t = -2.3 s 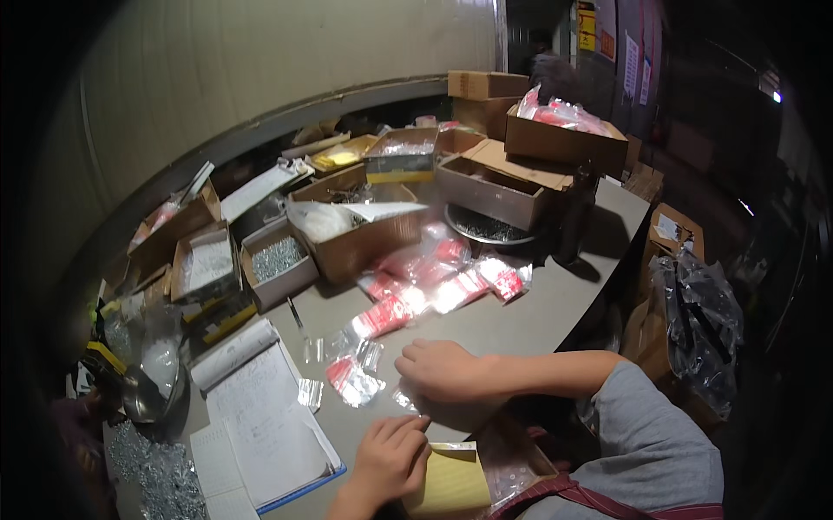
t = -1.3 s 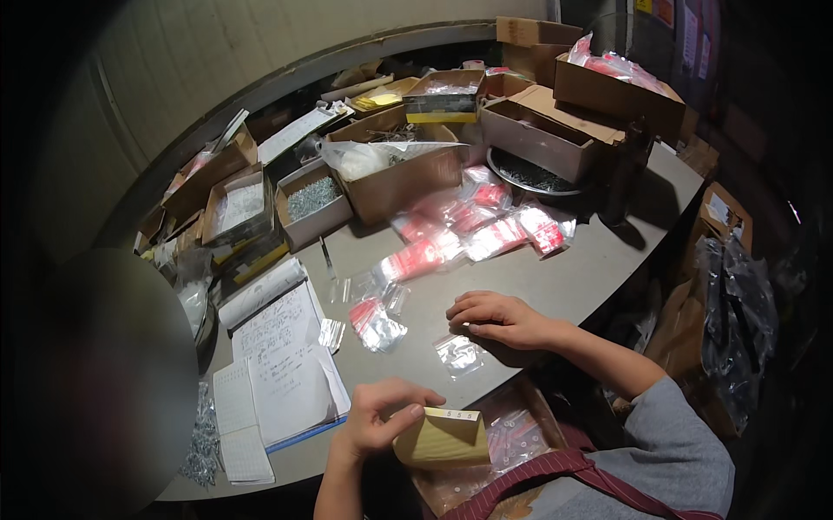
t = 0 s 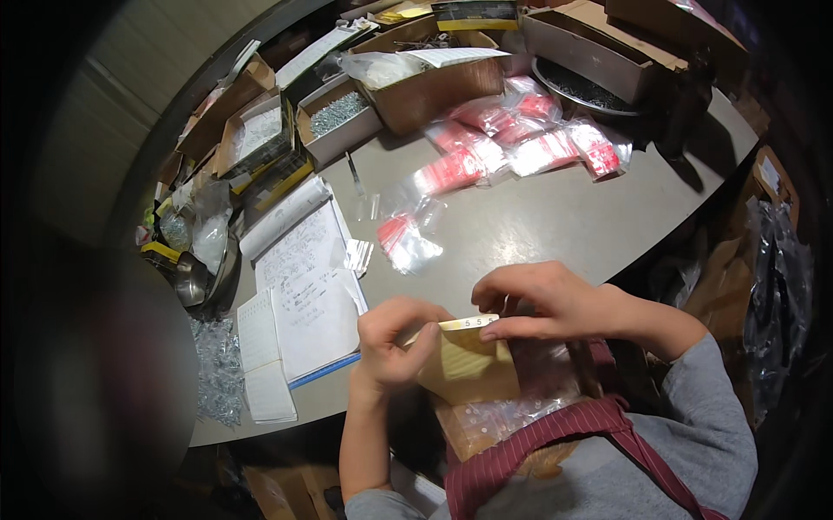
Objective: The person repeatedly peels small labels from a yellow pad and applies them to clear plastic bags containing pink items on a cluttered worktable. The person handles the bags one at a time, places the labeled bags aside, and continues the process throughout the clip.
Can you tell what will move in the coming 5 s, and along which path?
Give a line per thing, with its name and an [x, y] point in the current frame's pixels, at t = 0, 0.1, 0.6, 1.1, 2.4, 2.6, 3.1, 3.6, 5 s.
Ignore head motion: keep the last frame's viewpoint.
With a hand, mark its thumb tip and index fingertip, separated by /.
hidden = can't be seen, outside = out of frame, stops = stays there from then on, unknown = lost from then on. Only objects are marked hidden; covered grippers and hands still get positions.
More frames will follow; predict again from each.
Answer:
small clear zip bag: hidden hidden hidden hidden [468, 253] [450, 235] [487, 277] hidden hidden
left hand: [432, 326]/[442, 319] [439, 319]/[444, 310] [440, 296]/[438, 297] [453, 297]/[443, 304] [462, 314]/[452, 319] [460, 318]/[450, 320] [443, 320]/[436, 320] [443, 317]/[438, 319] [462, 306]/[455, 300]
right hand: [508, 325]/[485, 296] [499, 319]/[478, 296] [482, 302]/[468, 289] [438, 252]/[432, 247] [516, 274]/[514, 252] [484, 257]/[470, 242] [508, 282]/[519, 237] [512, 323]/[488, 295] [494, 251]/[496, 241]

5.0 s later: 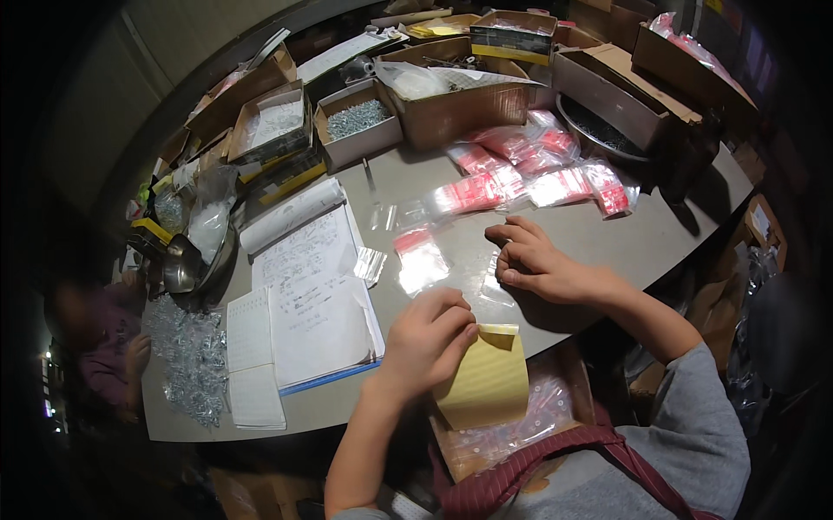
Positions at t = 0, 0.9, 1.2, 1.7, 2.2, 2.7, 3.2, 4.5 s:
yellow label sheet: [484, 378] [428, 374] [484, 413] [468, 343] [474, 373] [476, 373] [467, 381] [464, 396]
left hand: [474, 328]/[467, 321] [302, 370]/[315, 360] [381, 499]/[427, 452] [438, 394]/[440, 346] [452, 399]/[449, 364] [439, 363]/[433, 353] [432, 356]/[423, 355] [432, 376]/[429, 372]
right hand: [503, 276]/[506, 267] [514, 365]/[490, 333] [513, 347]/[482, 336] [525, 346]/[489, 346] [507, 380]/[460, 337] [490, 357]/[473, 342] [471, 345]/[453, 329] [495, 314]/[503, 310]

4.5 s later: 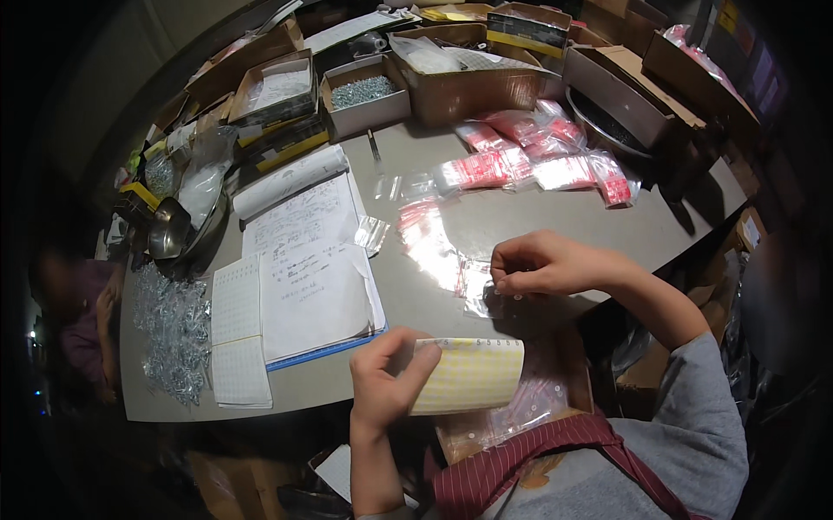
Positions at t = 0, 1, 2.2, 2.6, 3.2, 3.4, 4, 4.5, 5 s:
yellow label sheet: [466, 374] [469, 395] [460, 376] [472, 374] [476, 382] [472, 378] [476, 378] [465, 363] [477, 362]
small clear zip bag: [479, 289] [502, 315] hidden hidden hidden hidden hidden hidden hidden
small clear zip bag: hidden hidden hidden hidden hidden [454, 285] [512, 331] hidden hidden
left hand: [434, 352]/[429, 348] [433, 372]/[431, 364] [435, 352]/[430, 349] [435, 347]/[430, 345] [439, 357]/[436, 354] [436, 353]/[433, 349] [437, 358]/[434, 352] [425, 346]/[422, 345] [437, 334]/[431, 332]
right hand: [502, 289]/[508, 287] [539, 332]/[526, 310] [505, 354]/[487, 334] [499, 292]/[491, 278] [505, 309]/[503, 286] [477, 285]/[467, 270] [556, 339]/[535, 329] [520, 337]/[497, 311] [498, 292]/[487, 273]

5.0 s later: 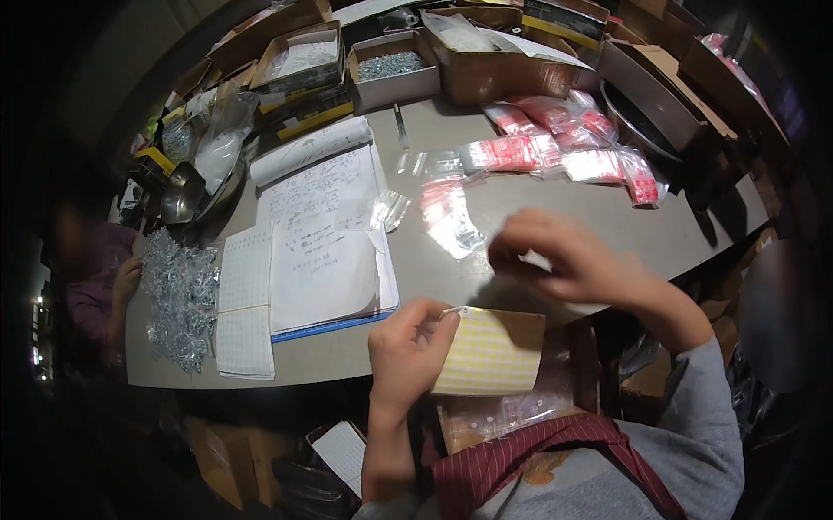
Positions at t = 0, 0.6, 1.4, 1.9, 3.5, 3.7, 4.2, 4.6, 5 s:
yellow label sheet: [488, 351] [485, 370] [486, 372] [489, 382] [477, 362] [459, 355] [438, 353] [419, 341] [416, 340]
small clear zip bag: hidden [503, 263] [461, 313] [464, 291] hidden hidden hidden hidden hidden
left hand: [450, 318]/[444, 315] [450, 342]/[446, 338] [455, 343]/[452, 335] [474, 342]/[476, 326] [437, 350]/[437, 342] [425, 340]/[418, 331] [398, 337]/[393, 328] [372, 330]/[370, 322] [374, 328]/[368, 321]
right hand: [518, 280]/[509, 260] [531, 271]/[551, 248] [476, 238]/[475, 229] [517, 282]/[496, 258] [510, 340]/[499, 317] [520, 329]/[495, 303] [487, 314]/[481, 294] [460, 287]/[445, 270] [312, 187]/[302, 170]

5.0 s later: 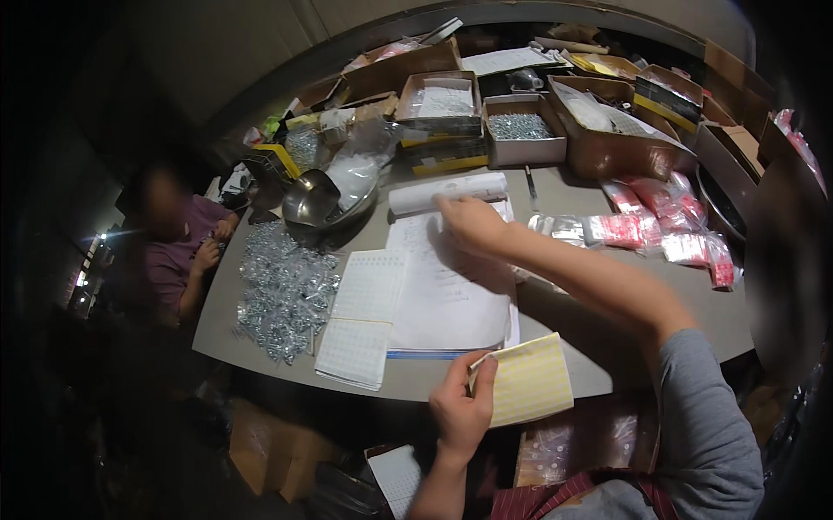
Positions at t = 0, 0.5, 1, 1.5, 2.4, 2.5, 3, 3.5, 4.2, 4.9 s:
yellow label sheet: [525, 380] [529, 397] [501, 323] [609, 426] [578, 419] [582, 416] [563, 412] [559, 400] [571, 398] [563, 403]
stack of clear red-striped zip bags: [573, 268] [573, 268] [573, 268] [573, 268] [591, 266] [590, 267] [597, 269] stops
small clear zip bag: hidden hidden hidden hidden hidden hidden [615, 390] [618, 371] hidden hidden
small clear zip bag: hidden hidden hidden [553, 322] [583, 339] [584, 340] [583, 349] [583, 349] hidden hidden
left hand: [491, 362]/[486, 355] [497, 373]/[494, 365] [497, 287]/[496, 286] [598, 397]/[592, 388] [573, 388]/[572, 377] [575, 385]/[571, 376] [546, 383]/[543, 380] [537, 377]/[535, 373] [551, 372]/[547, 361] [545, 350]/[538, 360]
right hand: [448, 225]/[441, 207] [526, 271]/[505, 256] [584, 293]/[553, 272] [614, 353]/[601, 313] [614, 316]/[604, 298] [610, 311]/[607, 292] [649, 398]/[631, 377] [637, 381]/[634, 365] [602, 380]/[597, 351] [569, 368]/[564, 345]

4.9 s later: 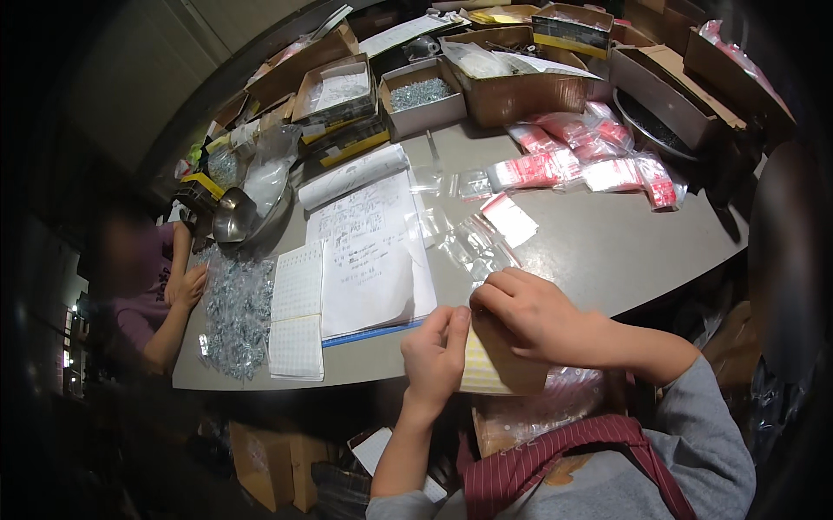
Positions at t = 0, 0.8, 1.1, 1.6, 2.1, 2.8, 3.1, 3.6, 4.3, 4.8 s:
yellow label sheet: [497, 360] [508, 365] [500, 377] [504, 375] [491, 392] [463, 348] [468, 347] [462, 348] [464, 352] [512, 344]
small clear zip bag: hidden [478, 264] [485, 271] [492, 285] [522, 328] hidden hidden hidden hidden hidden
left hand: [463, 311]/[462, 322] [477, 329]/[477, 320] [480, 330]/[479, 313] [471, 333]/[475, 317] [444, 341]/[463, 337] [395, 319]/[416, 326] [394, 320]/[418, 326] [385, 322]/[408, 327] [390, 326]/[409, 333] [460, 329]/[466, 325]
right hand: [495, 324]/[481, 302] [494, 264]/[502, 254] [500, 273]/[508, 256] [524, 275]/[520, 257] [571, 352]/[541, 341] [567, 337]/[547, 318] [572, 391]/[554, 371] [520, 390]/[511, 397] [558, 387]/[560, 395] [543, 314]/[526, 289]

